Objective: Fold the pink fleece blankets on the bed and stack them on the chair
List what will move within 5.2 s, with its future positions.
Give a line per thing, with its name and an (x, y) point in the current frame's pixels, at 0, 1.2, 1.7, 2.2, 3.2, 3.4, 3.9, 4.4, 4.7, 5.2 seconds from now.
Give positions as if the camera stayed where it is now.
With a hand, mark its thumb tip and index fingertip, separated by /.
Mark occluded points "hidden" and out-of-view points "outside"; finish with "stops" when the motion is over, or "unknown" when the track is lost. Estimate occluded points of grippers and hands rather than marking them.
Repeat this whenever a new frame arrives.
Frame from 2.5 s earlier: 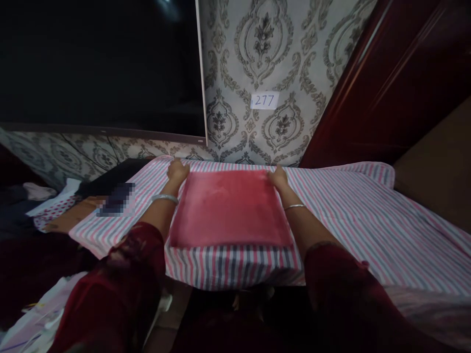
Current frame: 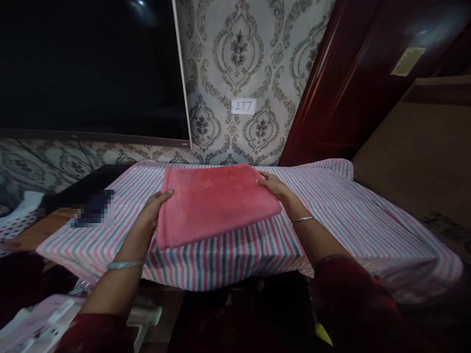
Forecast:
folded pink fleece blanket: (217, 203) (219, 218) (221, 219) (224, 217) (220, 204) (220, 210) stops
left hand: (174, 192)/(171, 190) (178, 187)/(174, 189) (174, 189)/(169, 190) (169, 197)/(164, 198) (179, 201)/(170, 195) (179, 205)/(167, 200) (205, 190)/(194, 182) (205, 194)/(194, 186) (198, 190)/(187, 184) (198, 191)/(185, 186)
right hand: (254, 182)/(252, 173) (236, 182)/(238, 186) (241, 184)/(245, 185) (247, 189)/(248, 189) (250, 183)/(250, 178) (251, 190)/(252, 185) (229, 182)/(230, 176) (230, 185)/(231, 180) stops

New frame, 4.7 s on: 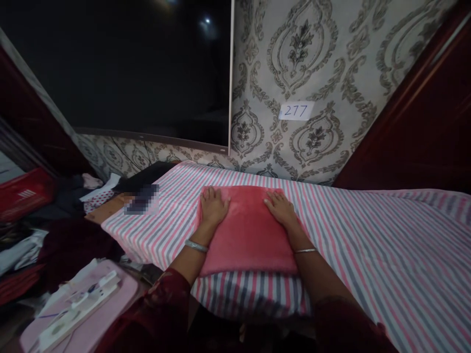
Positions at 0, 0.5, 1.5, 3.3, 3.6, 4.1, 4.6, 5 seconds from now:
folded pink fleece blanket: (247, 228) (247, 228) (255, 234) (235, 242) (245, 231) (256, 222) (260, 219) hidden
left hand: (229, 199)/(219, 190) (229, 199)/(218, 191) (206, 208)/(215, 209) (234, 194)/(230, 199) (240, 184)/(237, 188) (235, 191)/(234, 198) (255, 179)/(256, 170) outside
right hand: (266, 200)/(267, 193) (266, 200)/(268, 193) (281, 280)/(268, 275) (270, 251)/(275, 242) (288, 232)/(293, 220) (291, 225)/(289, 222) (313, 228)/(313, 217) unknown

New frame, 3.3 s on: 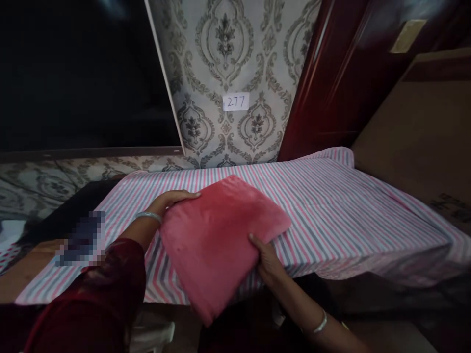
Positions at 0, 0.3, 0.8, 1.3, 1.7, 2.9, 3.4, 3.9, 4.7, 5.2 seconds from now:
folded pink fleece blanket: (217, 240) (224, 225) (230, 214) (235, 210) (458, 228) hidden hidden hidden hidden hidden
black smartphone: (82, 238) (82, 238) (82, 238) (82, 238) (82, 238) (82, 238) (82, 238) (82, 238) (82, 238) (144, 215)
left hand: (203, 195)/(200, 202) (206, 184)/(204, 189) (202, 192)/(203, 199) (219, 174)/(217, 166) (366, 139)/(351, 116) unknown
right hand: (250, 234)/(251, 224) (259, 212)/(260, 200) (259, 205)/(257, 203) (276, 201)/(273, 193) unknown

